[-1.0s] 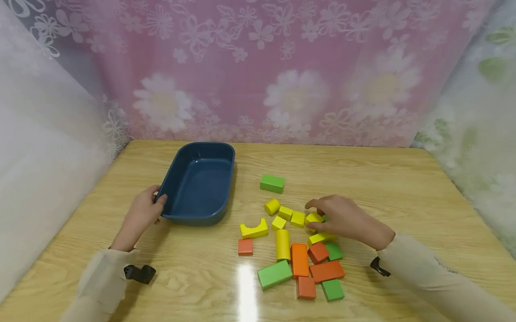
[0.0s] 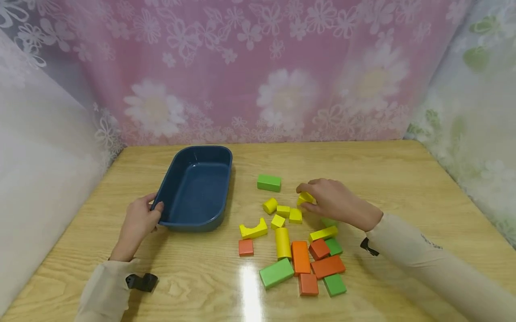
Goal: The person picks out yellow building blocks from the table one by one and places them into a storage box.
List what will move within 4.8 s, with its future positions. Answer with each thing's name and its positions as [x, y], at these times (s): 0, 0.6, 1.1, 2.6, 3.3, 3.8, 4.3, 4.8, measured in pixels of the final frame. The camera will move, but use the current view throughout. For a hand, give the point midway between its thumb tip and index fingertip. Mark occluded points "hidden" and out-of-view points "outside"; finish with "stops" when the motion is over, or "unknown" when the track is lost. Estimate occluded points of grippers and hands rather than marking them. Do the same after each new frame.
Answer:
yellow cube block: [306, 199] [273, 190] [227, 185] [194, 204] [196, 202] stops
right hand: [304, 202] [272, 191] [226, 187] [198, 204] [192, 190] [256, 198] [306, 217] [323, 233]

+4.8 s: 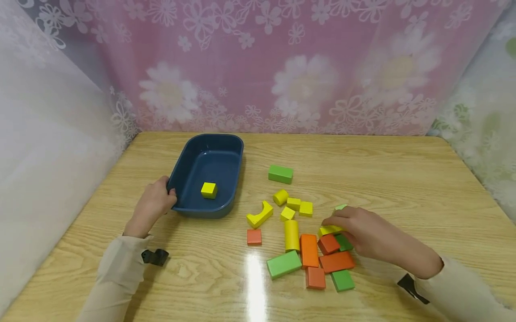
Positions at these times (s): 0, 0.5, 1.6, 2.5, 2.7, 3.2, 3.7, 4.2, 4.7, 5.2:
long yellow rectangular block: [331, 230] [329, 229] [327, 230] [323, 227] [314, 218] [276, 188] [237, 172] [219, 166] [215, 176] [214, 178]
right hand: [336, 229] [333, 229] [334, 231] [328, 228] [318, 219] [280, 190] [244, 172] [228, 168] [224, 177] [222, 178]

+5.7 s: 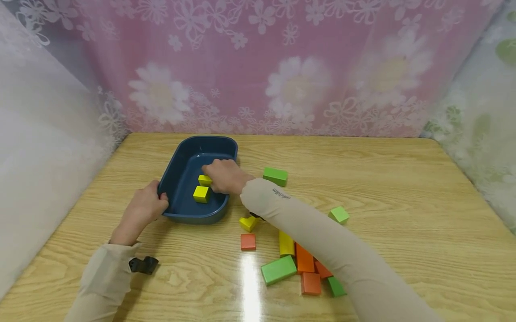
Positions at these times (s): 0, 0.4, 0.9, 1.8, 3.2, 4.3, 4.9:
right hand: [216, 179] [215, 180] [213, 180] [212, 181] [232, 177] [298, 210] [300, 212]

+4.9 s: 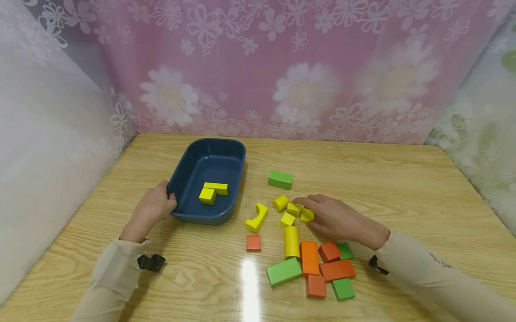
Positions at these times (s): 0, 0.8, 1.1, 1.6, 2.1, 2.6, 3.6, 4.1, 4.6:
yellow cube block: [307, 215] [304, 213] [300, 205] [284, 203] [262, 195] [237, 189] [220, 195] [221, 199] [225, 198]
right hand: [305, 214] [302, 211] [298, 203] [283, 199] [259, 193] [234, 188] [220, 192] [222, 193] [232, 189]

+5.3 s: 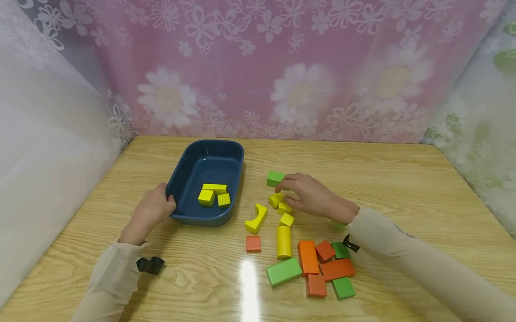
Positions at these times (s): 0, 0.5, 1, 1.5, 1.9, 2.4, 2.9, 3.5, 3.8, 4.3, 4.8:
yellow cube block: [287, 220] [287, 220] [286, 220] [290, 220] [289, 217] [282, 210] [263, 199] [239, 192] [224, 190] [219, 192] [209, 189]
right hand: [284, 196] [293, 209] [290, 223] [291, 223] [291, 217] [284, 212] [266, 201] [241, 195] [227, 194] [222, 195] [214, 192]

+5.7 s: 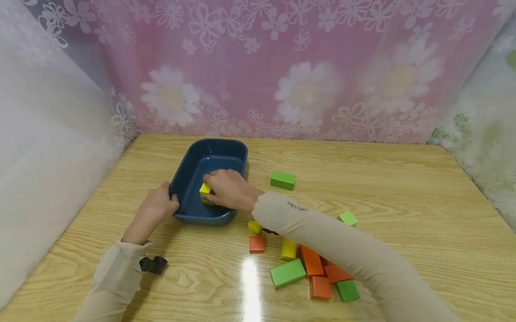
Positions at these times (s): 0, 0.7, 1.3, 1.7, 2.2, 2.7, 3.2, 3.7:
short yellow cylinder block: [279, 201] [279, 201] [279, 201] [279, 201] [280, 200] [279, 198] [278, 190] [255, 178]
right hand: [211, 192] [213, 183] [266, 187] [283, 195] [280, 200] [281, 195] [275, 195] [254, 182]

